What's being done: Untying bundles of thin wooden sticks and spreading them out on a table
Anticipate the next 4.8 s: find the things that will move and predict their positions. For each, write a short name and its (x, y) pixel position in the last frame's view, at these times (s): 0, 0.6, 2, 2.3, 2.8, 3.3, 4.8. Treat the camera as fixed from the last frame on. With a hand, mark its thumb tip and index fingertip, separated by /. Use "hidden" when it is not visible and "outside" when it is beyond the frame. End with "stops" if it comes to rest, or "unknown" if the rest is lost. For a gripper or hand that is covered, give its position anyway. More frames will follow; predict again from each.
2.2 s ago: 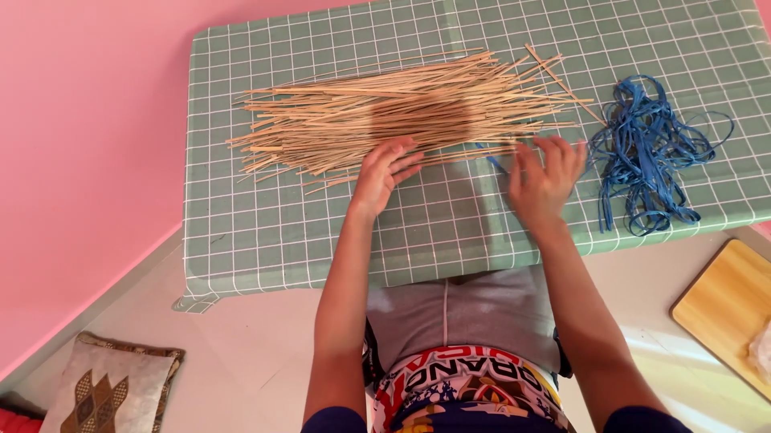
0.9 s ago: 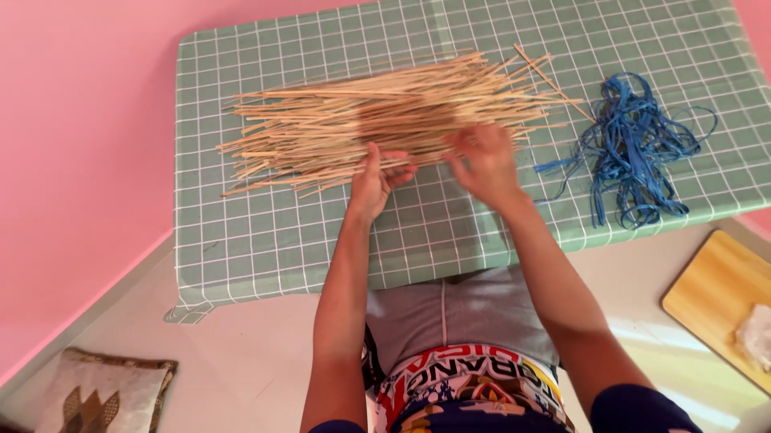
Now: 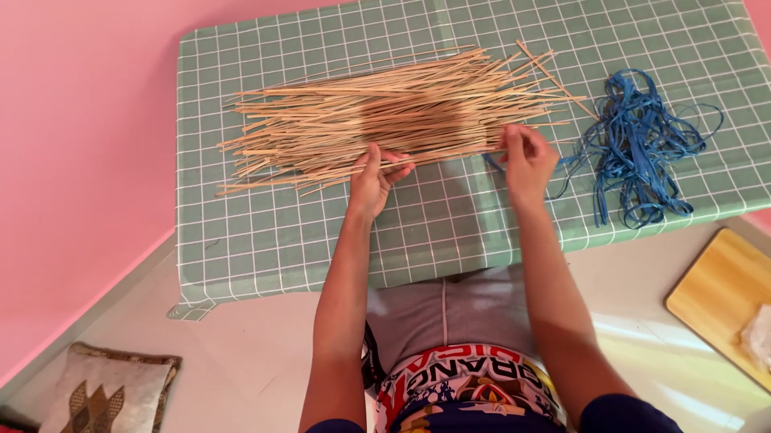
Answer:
bunch of thin wooden sticks: (359, 168) (349, 169) (350, 163) (352, 160) (354, 163) (358, 167) (332, 180)
left hand: (369, 144)/(397, 159) (377, 144)/(405, 146) (377, 148)/(396, 155) (386, 146)/(402, 143) (391, 149)/(394, 127) (377, 149)/(391, 153) (367, 145)/(402, 158)
right hand: (509, 125)/(504, 129) (493, 112)/(494, 115) (489, 125)/(486, 122) (515, 117)/(508, 117) (469, 147)/(462, 150) (519, 149)/(546, 125) (433, 179)/(425, 156)

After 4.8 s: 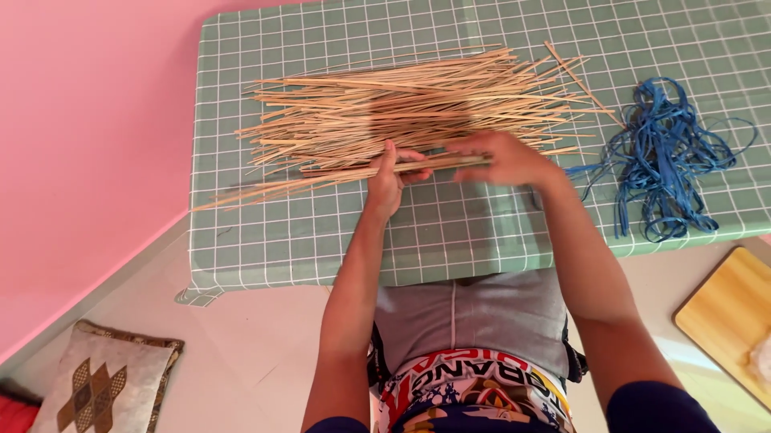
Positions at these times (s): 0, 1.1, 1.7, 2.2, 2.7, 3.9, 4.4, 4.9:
bunch of thin wooden sticks: (349, 176) (346, 178) (347, 177) (353, 173) (339, 173) (335, 168) (338, 178) (350, 168)
left hand: (387, 142)/(422, 157) (388, 145)/(407, 158) (390, 144)/(416, 150) (381, 146)/(418, 160) (393, 148)/(422, 162) (401, 149)/(429, 153) (397, 153)/(415, 150) (380, 142)/(394, 144)
right hand: (453, 181)/(446, 157) (516, 112)/(514, 113) (480, 147)/(481, 143) (492, 166)/(491, 153) (463, 174)/(467, 164) (515, 122)/(509, 120) (451, 157)/(442, 160) (512, 157)/(544, 128)

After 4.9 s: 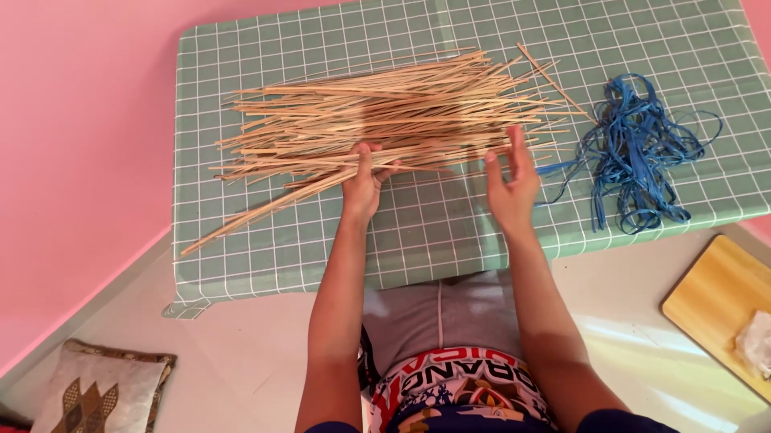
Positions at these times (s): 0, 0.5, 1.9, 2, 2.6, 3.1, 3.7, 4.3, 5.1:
bunch of thin wooden sticks: (331, 172) (317, 175) (316, 177) (312, 178) (319, 178) (331, 177) (333, 177) (324, 177) (326, 174)
left hand: (360, 145)/(375, 147) (361, 148)/(380, 151) (369, 147)/(394, 147) (371, 146)/(388, 135) (365, 148)/(383, 153) (360, 148)/(385, 158) stops
right hand: (488, 155)/(517, 125) (421, 186)/(441, 143) (488, 106)/(483, 106) (492, 102)/(486, 98) (445, 151)/(446, 147) (493, 147)/(511, 125) (477, 153)/(484, 129) (489, 188)/(485, 188) (457, 167)/(468, 144)

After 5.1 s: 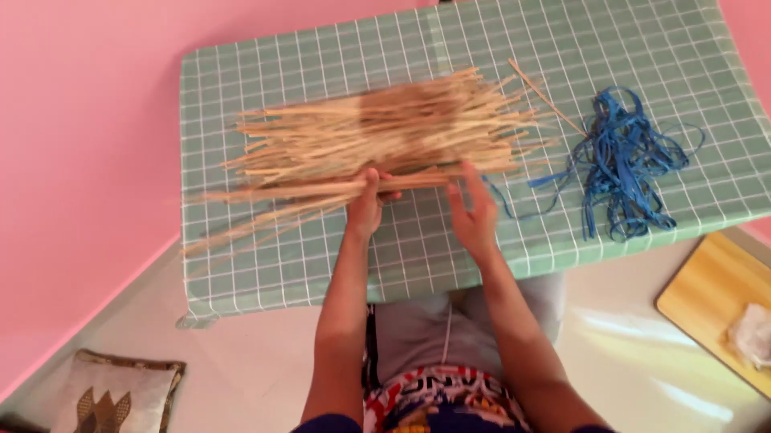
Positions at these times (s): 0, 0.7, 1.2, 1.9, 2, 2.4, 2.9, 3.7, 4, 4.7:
left hand: (370, 170)/(384, 176) (367, 163)/(384, 174) (374, 162)/(389, 155) (368, 162)/(381, 162) (373, 162)/(384, 165) (368, 162)/(379, 167) (382, 166)/(394, 165) (375, 163)/(383, 161) (369, 164)/(377, 163) (375, 166)/(378, 167)
right hand: (452, 187)/(462, 165) (462, 129)/(462, 117) (475, 124)/(474, 124) (472, 170)/(499, 144) (442, 178)/(452, 151) (473, 157)/(470, 143) (493, 142)/(490, 143) (452, 155)/(457, 144) (463, 171)/(471, 152) (468, 138)/(469, 138)

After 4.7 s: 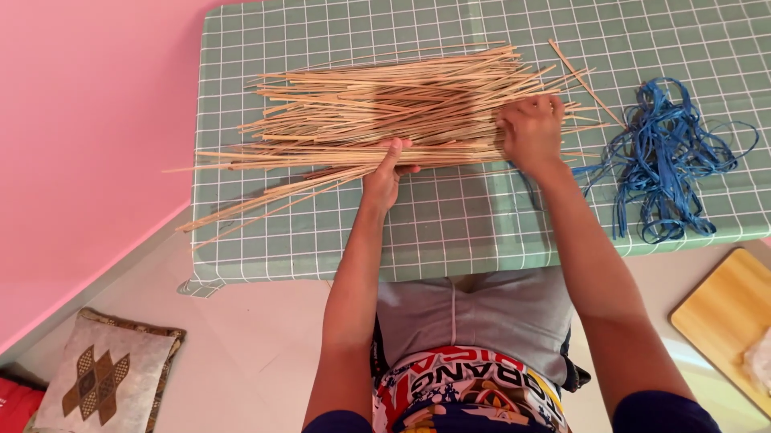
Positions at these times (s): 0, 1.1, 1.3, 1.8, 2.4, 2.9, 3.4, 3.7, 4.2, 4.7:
left hand: (397, 141)/(400, 143) (391, 139)/(393, 141) (393, 138)/(397, 141) (396, 137)/(404, 140) (404, 141)/(410, 125) (389, 140)/(394, 135) (387, 142)/(393, 139) (395, 145)/(399, 141) (391, 144)/(393, 140) (397, 146)/(402, 144)
right hand: (497, 121)/(498, 121) (505, 118)/(508, 110) (523, 116)/(525, 116) (493, 139)/(492, 129) (528, 102)/(522, 106) (519, 140)/(574, 112) (529, 151)/(574, 124) (568, 117)/(591, 100) (529, 143)/(537, 123) (491, 142)/(506, 134)

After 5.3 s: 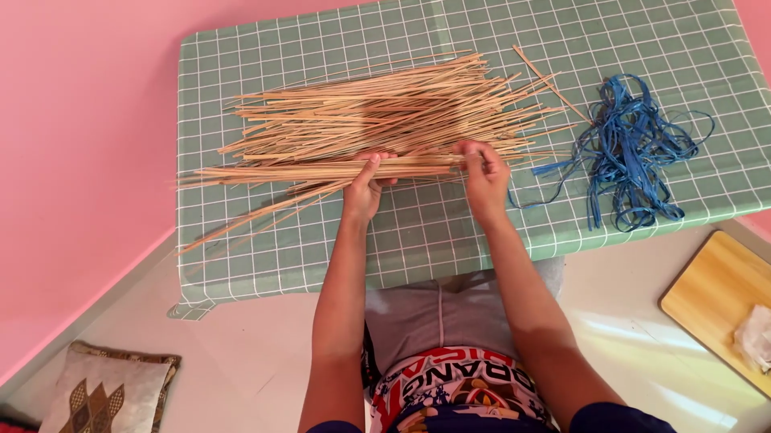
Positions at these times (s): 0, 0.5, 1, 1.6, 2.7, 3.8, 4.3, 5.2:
bunch of thin wooden sticks: (325, 174) (320, 177) (316, 173) (314, 173) (315, 177) (310, 171) (318, 166) (316, 175)
left hand: (375, 156)/(380, 155) (378, 158)/(385, 157) (377, 153)/(388, 155) (375, 153)/(385, 154) (373, 156)/(378, 150) (376, 153)/(375, 140) (374, 152)/(371, 159) (359, 150)/(382, 168)
right hand: (469, 146)/(461, 146) (460, 156)/(468, 135) (444, 116)/(434, 99) (453, 112)/(447, 109) (444, 172)/(470, 128) (427, 157)/(422, 159) (423, 174)/(444, 135) (418, 176)/(422, 174)

